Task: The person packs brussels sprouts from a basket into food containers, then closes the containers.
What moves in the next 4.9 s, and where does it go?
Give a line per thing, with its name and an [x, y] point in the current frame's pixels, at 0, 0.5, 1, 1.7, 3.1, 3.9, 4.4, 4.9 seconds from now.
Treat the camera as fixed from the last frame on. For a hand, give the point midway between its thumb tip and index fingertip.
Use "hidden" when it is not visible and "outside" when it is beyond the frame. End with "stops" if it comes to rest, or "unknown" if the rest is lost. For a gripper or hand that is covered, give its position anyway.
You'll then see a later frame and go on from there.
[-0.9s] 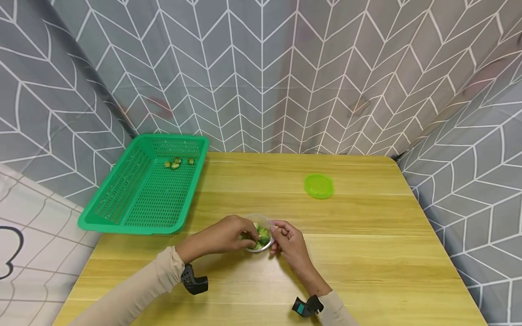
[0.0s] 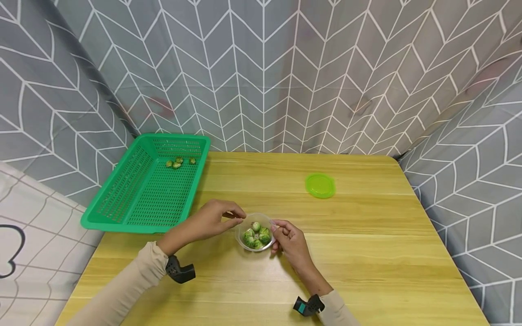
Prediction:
left hand: [242, 223] [222, 200] [196, 183] [173, 169] [164, 162] [167, 162] [164, 162] [164, 166]

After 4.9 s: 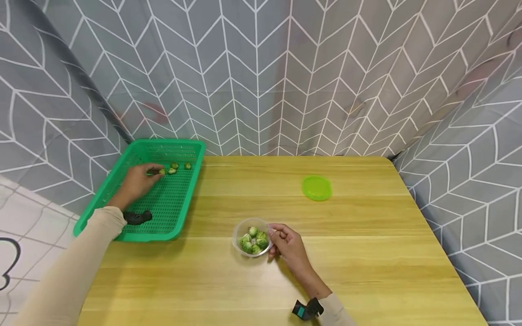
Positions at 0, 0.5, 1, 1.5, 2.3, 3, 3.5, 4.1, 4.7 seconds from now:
green brussels sprout: [162, 172] [177, 177] [195, 188] [221, 204] [247, 224] [262, 234] stops
left hand: [159, 172] [174, 178] [193, 189] [220, 206] [246, 226] [262, 237] [265, 237] [253, 227] [217, 194]

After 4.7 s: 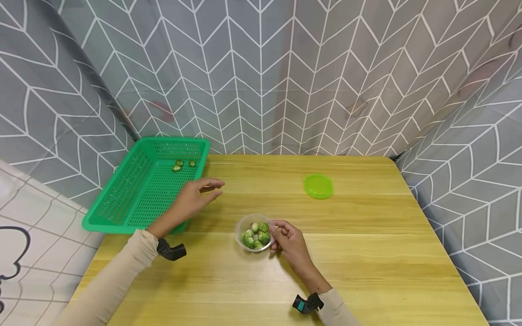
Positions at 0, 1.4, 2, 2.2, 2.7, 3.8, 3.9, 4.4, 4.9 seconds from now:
pale green brussels sprout: [176, 168] [176, 168] [177, 167] [177, 166] [178, 167] [187, 167] [189, 168] [196, 174] [216, 188]
left hand: [220, 190] [170, 164] [171, 166] [172, 166] [172, 167] [183, 168] [186, 170] [193, 175] [212, 190]

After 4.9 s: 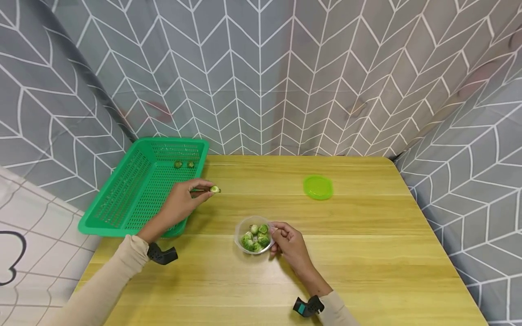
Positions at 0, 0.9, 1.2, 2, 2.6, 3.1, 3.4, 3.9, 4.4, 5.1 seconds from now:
pale green brussels sprout: [215, 189] [250, 226] [255, 233] stops
left hand: [211, 192] [248, 228] [254, 234] [254, 236] [238, 217] [206, 187] [188, 177] [177, 166] stops

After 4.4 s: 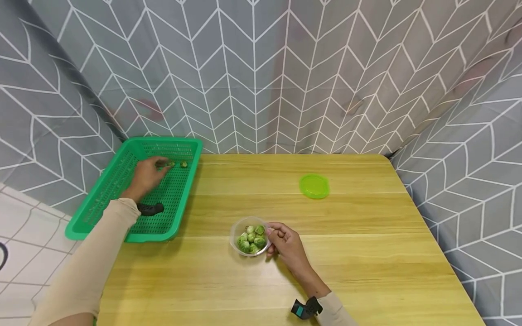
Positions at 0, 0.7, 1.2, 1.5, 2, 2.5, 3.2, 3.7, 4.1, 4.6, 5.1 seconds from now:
green brussels sprout: [171, 165] [172, 163] [172, 163] [171, 161] [176, 160] [205, 180] [242, 225] [253, 239] [254, 244] [255, 245] [246, 246]
left hand: [163, 164] [167, 163] [167, 163] [166, 162] [172, 161] [201, 183] [240, 229] [253, 243] [254, 248] stops

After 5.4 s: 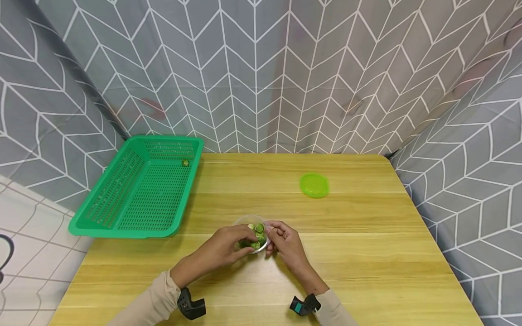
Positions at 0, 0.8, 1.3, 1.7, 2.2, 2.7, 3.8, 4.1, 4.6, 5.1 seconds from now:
left hand: [254, 250] [253, 249] [249, 242] [238, 230] [218, 212] [187, 183] [178, 161] stops

